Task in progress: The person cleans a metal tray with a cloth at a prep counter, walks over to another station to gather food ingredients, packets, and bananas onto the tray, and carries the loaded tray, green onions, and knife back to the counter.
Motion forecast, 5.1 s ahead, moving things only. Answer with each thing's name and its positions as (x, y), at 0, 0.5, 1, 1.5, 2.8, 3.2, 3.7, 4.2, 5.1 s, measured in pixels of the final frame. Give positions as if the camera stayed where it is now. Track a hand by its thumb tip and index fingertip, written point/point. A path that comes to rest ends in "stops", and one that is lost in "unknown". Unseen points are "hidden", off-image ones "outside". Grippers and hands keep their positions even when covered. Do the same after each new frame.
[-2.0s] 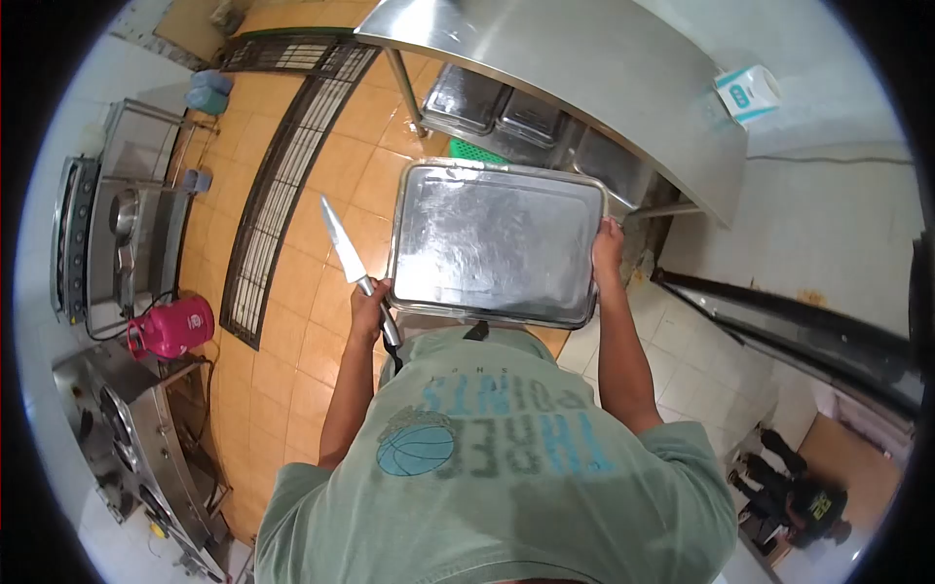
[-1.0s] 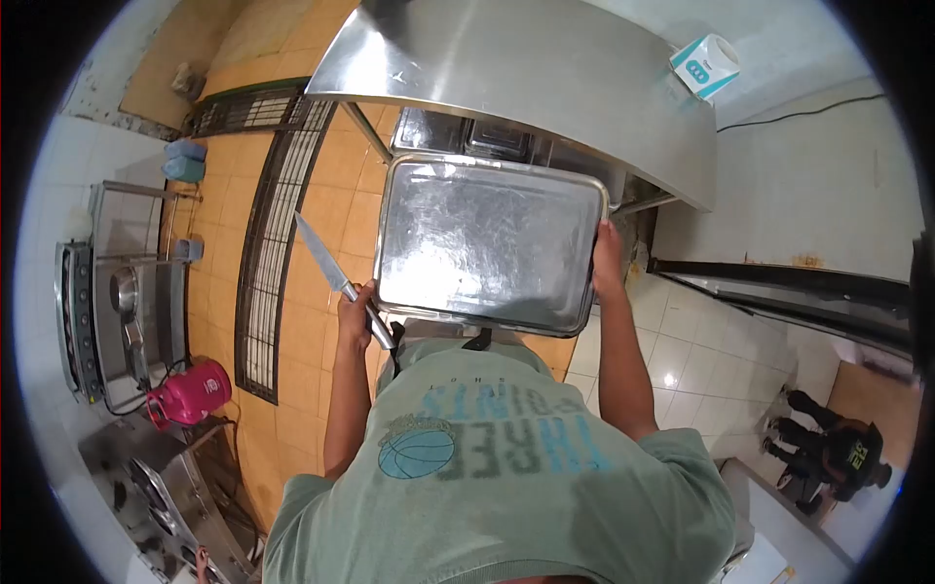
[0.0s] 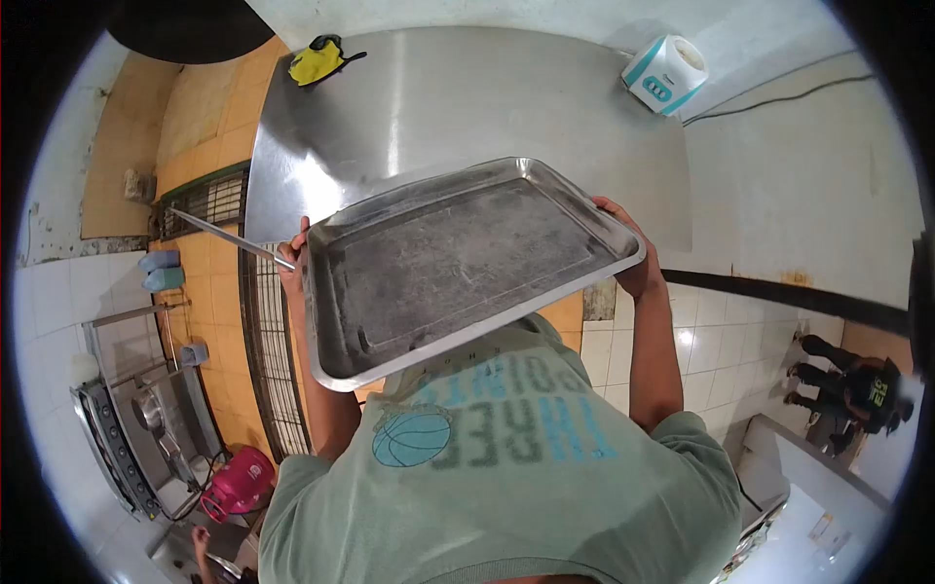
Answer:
rectangular metal tray: (460, 267) (486, 230) (521, 199) (533, 188) (511, 173) (507, 178) (376, 236) (284, 291) (215, 356)
large steel kitchen knife: (251, 248) (275, 179) (339, 154) (356, 165) (482, 159) (334, 207) (250, 307) (219, 358) (199, 430)
left hand: (304, 250)/(292, 262) (337, 188)/(317, 200) (385, 171)/(372, 174) (389, 185)/(379, 191) (499, 176)/(508, 181) (358, 205)/(373, 202) (286, 311)/(276, 317) (250, 362)/(240, 369) (217, 420)/(213, 431)
right hand: (622, 219)/(597, 203) (614, 220)/(599, 193) (620, 217)/(626, 197) (622, 212)/(640, 188) (605, 198)/(610, 180) (600, 193)/(601, 175) (484, 198)/(482, 180) (356, 237)/(363, 217) (237, 286)/(239, 269)

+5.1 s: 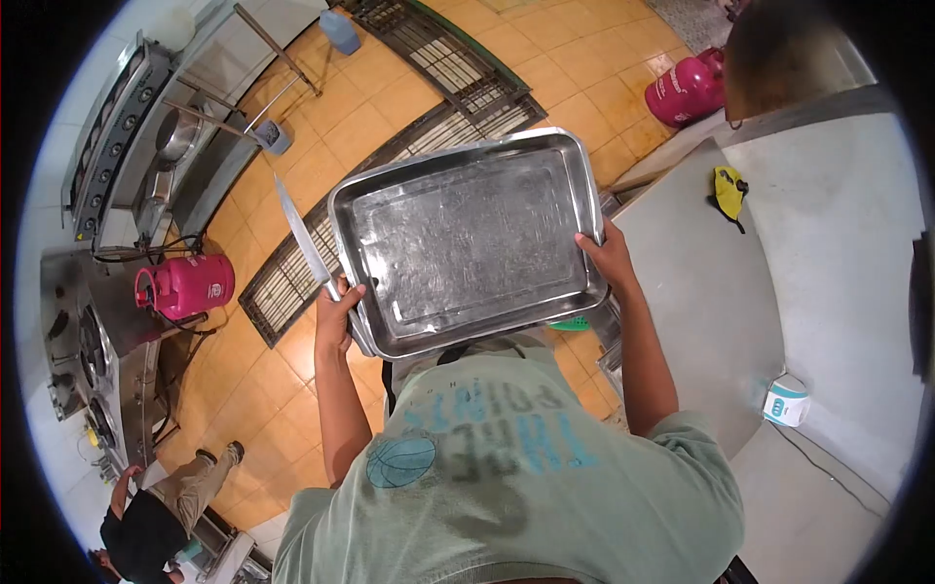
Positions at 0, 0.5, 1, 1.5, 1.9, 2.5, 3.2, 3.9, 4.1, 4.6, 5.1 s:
rectangular metal tray: (467, 244) (379, 263) (355, 333) (274, 371) (215, 392) (250, 377) (258, 542) outside outside outside outside
large steel kitchen knife: (320, 269) (238, 255) (222, 332) (186, 393) (162, 431) (187, 419) (229, 545) outside outside outside outside
left hand: (365, 287)/(344, 291) (266, 280)/(251, 282) (248, 358)/(237, 357) (206, 408)/(200, 409) (180, 437)/(176, 440) (204, 418)/(200, 415) (227, 542)/(222, 537) outside outside outside outside
right hand: (579, 236)/(584, 220) (448, 294)/(466, 276) (413, 374)/(430, 358) (291, 400)/(303, 387) (208, 404)/(216, 396) (262, 387)/(270, 375) (254, 575)/(257, 572) outside outside outside outside

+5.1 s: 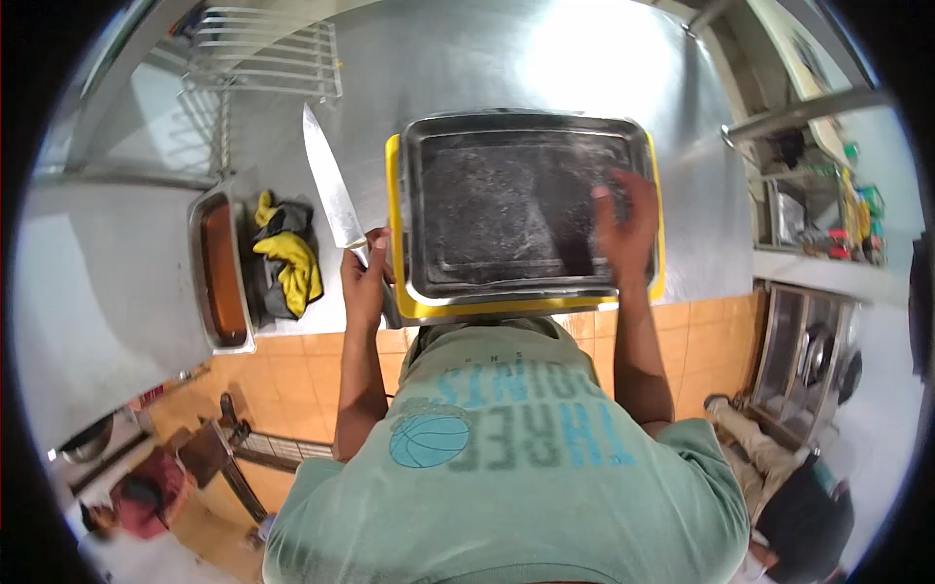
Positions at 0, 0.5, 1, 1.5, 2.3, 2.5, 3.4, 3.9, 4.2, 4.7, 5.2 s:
large steel kitchen knife: (346, 223) (493, 170) (698, 171) (686, 184) (667, 186) (672, 184) (670, 181) (679, 177) (681, 176) (664, 184) (659, 183)
yellow and gray cloth: (291, 274) (287, 283) (296, 272) (346, 245) (290, 265) (312, 263) (330, 252) (317, 262) (326, 266) (356, 243) (599, 235)
yellow and gray cloth: (280, 218) (281, 219) (276, 229) (326, 184) (330, 179) (275, 181) stops
left hand: (381, 242)/(382, 237) (314, 227)/(285, 212) (291, 226)/(285, 223) (299, 204)/(318, 185) (332, 204)/(311, 185) (277, 199)/(251, 187) (322, 244)/(311, 248) (292, 256)/(307, 244) (296, 262)/(324, 243) (330, 249)/(343, 234) (583, 259)/(601, 236)
right hand: (584, 197)/(601, 177) (514, 261)/(520, 241) (683, 255)/(687, 253) (674, 250)/(677, 250) (660, 251)/(662, 250) (664, 251)/(665, 251) (644, 236)/(655, 237) (649, 247)/(659, 243) (646, 253)/(656, 246) (644, 243)/(653, 238) (644, 239)/(654, 237)

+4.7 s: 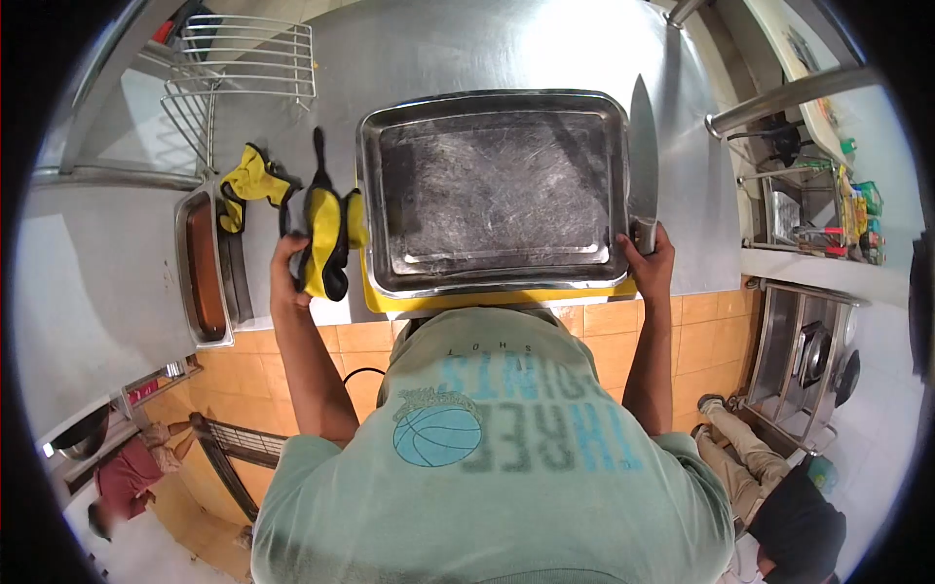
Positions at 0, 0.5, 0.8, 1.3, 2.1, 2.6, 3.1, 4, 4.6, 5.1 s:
rectangular metal tray: (497, 190) (492, 182) (476, 178) (494, 206) (480, 201) (474, 196) (481, 202) (483, 192) (486, 227) (497, 227)
large steel kitchen knife: (643, 172) (639, 172) (635, 171) (649, 184) (620, 187) (635, 206) (629, 226) (611, 216) (661, 260) (657, 265)
yellow and gray cloth: (326, 237) (575, 227) (612, 237) (424, 166) (587, 207) (297, 215) (288, 235) stops
left hand: (298, 242)/(312, 227) (556, 252)/(574, 227) (598, 223)/(620, 218) (413, 175)/(431, 153) (570, 199)/(587, 178) (292, 218)/(274, 205) (413, 237)/(396, 195) (342, 255)/(331, 234) (331, 255)/(338, 252) (366, 243)/(365, 235)
right hand: (622, 234)/(633, 230) (622, 230)/(633, 228) (627, 232)/(636, 229) (627, 241)/(642, 242) (614, 252)/(626, 248) (612, 250)/(625, 242) (604, 258)/(620, 257) (601, 259)/(617, 244) (603, 306)/(623, 299) (612, 313)/(628, 309)

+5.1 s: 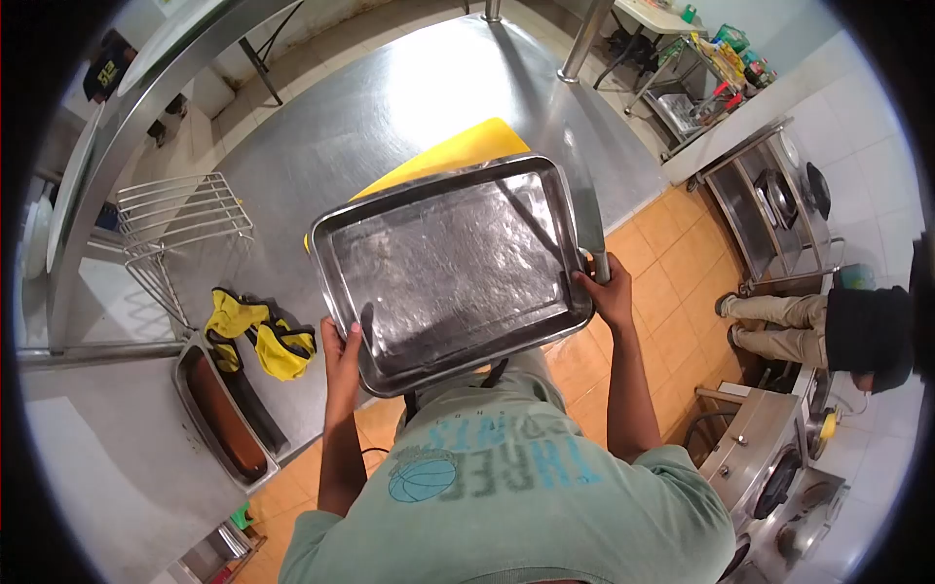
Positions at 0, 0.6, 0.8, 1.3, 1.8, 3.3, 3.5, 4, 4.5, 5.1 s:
rectangular metal tray: (453, 272) (496, 245) (489, 252) (468, 251) (475, 249) (431, 189) (440, 175) (555, 193) (586, 169) (584, 166)
large steel kitchen knife: (587, 216) (632, 177) (624, 164) (585, 161) (583, 163) (524, 121) (544, 100) (701, 177) (714, 202) (707, 210)
left hand: (354, 324)/(351, 320) (439, 301)/(424, 306) (451, 304)/(438, 315) (416, 316)/(393, 313) (409, 335)/(382, 304) (354, 243)/(339, 243) (364, 237)/(338, 234) (451, 276)/(438, 261) (593, 263)/(595, 240) (597, 244)/(601, 236)
right hand: (577, 275)/(588, 265) (637, 225)/(639, 216) (639, 220)/(639, 212) (611, 213)/(612, 206) (599, 214)/(604, 212) (544, 162)/(550, 153) (552, 146)/(558, 137) (659, 218)/(672, 210) (667, 224)/(681, 224) (659, 222)/(672, 225)

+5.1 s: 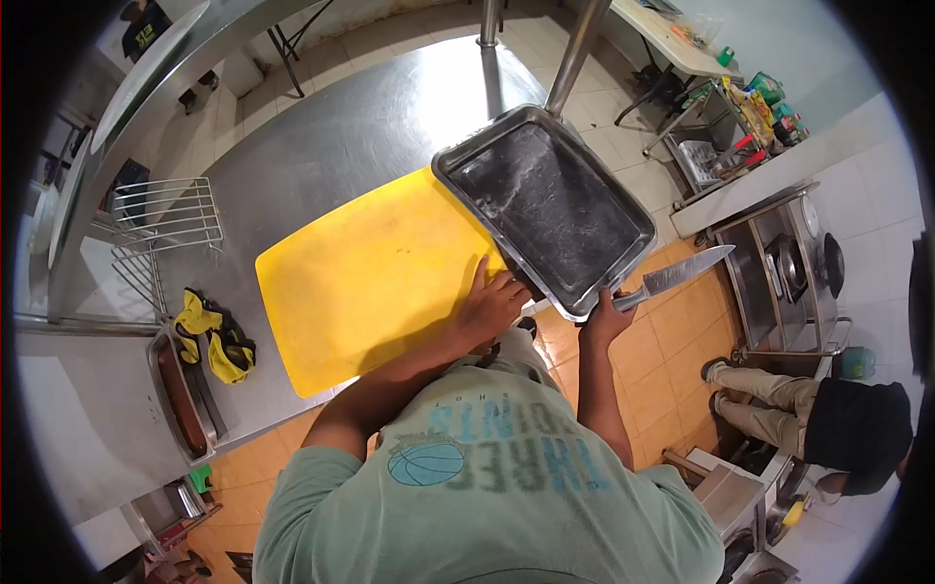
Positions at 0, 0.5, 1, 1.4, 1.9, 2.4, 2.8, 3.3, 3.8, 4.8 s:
large steel kitchen knife: (666, 279) (640, 278) (651, 284) (539, 237) (516, 236) (474, 342) (385, 236) (519, 252) (614, 198) (628, 194)
left hand: (516, 305)/(521, 296) (484, 309)/(486, 297) (134, 288)/(81, 302) (322, 245)/(324, 224) (459, 300)/(456, 290) (495, 296)/(484, 284) (481, 311)/(478, 300) (477, 287)/(471, 276) (507, 262)/(471, 252) (536, 265)/(509, 249)
right hand: (603, 286)/(620, 291) (574, 288)/(591, 291) (591, 301)/(617, 295) (576, 292)/(582, 280) (567, 276)/(574, 261) (537, 293)/(520, 266) (497, 283)/(492, 258) (588, 304)/(582, 285) (666, 242)/(657, 226) (666, 236)/(659, 223)

